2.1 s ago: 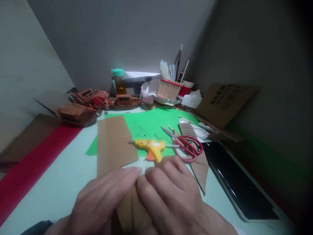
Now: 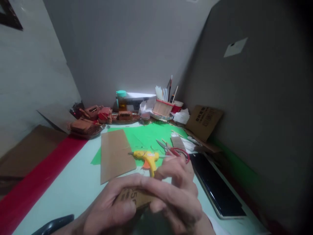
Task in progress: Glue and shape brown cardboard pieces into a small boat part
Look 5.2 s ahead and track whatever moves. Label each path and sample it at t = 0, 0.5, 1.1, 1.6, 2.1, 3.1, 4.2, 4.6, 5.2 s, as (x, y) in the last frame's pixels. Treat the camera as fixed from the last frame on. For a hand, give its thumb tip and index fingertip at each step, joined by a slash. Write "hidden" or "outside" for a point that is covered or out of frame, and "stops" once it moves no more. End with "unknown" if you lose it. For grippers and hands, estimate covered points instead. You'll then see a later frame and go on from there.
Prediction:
folded brown cardboard boat piece with black print: (136, 199) (119, 180) (127, 168) (128, 175) (127, 175) (130, 183) (126, 180) (123, 175) (127, 173)
left hand: (138, 209)/(163, 190) (127, 183)/(127, 140) (122, 154)/(127, 134) (131, 163)/(127, 165) (134, 165)/(124, 167) (134, 160)/(134, 162) (128, 156)/(126, 162) (125, 152)/(124, 157) (127, 150)/(127, 155)
right hand: (155, 208)/(141, 184) (146, 187)/(122, 183) (137, 153)/(137, 173) (133, 163)/(141, 179) (134, 168)/(144, 183) (132, 172)/(137, 185) (117, 203)/(122, 182) (119, 195)/(125, 156) (130, 186)/(131, 176)

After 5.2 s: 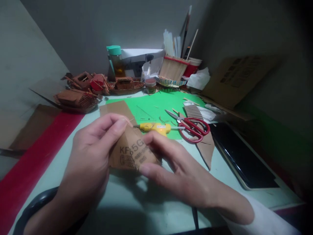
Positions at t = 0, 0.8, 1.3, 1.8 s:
left hand: (129, 120)/(130, 127) (132, 124)/(133, 130) (129, 125)/(131, 134) (130, 125)/(130, 132)
right hand: (138, 168)/(139, 155) (142, 175)/(149, 176) (142, 174)/(150, 173) (138, 172)/(159, 175)

